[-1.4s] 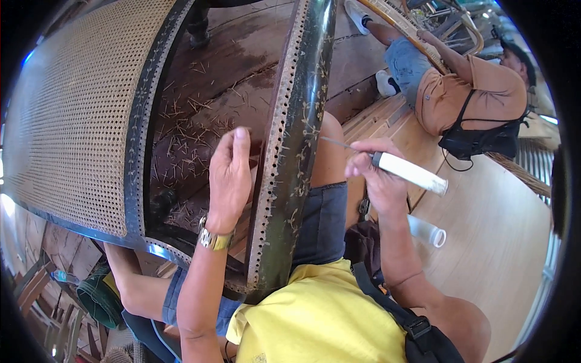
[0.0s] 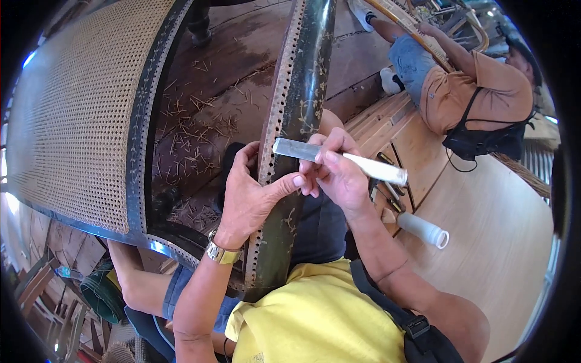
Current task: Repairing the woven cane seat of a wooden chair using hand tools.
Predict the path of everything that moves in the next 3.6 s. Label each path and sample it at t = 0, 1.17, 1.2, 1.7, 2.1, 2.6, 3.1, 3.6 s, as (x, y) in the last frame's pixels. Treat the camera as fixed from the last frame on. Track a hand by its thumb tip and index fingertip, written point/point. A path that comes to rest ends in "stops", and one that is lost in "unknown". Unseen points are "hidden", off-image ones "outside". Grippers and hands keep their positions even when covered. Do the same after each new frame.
white-handled flat chisel: (340, 160) (344, 140) (350, 135) (394, 106) (368, 78) (216, 132) (163, 229) (157, 224)
dark wooden chair with woven cane: (141, 132) (141, 132) (141, 132) (141, 132) (141, 132) (141, 132) (141, 132) (138, 97)
left hand: (306, 181)/(262, 144) (263, 195)/(252, 192) (264, 189)/(252, 181) (286, 97)/(261, 93) (292, 44)/(271, 49) (178, 96)/(214, 114) (139, 197)/(155, 216) (133, 192)/(151, 206)
right hand: (333, 149)/(325, 155) (355, 136)/(345, 144) (362, 127)/(352, 134) (388, 104)/(371, 96) (370, 77)/(353, 96) (263, 175)/(258, 151) outside (261, 85)/(270, 79)

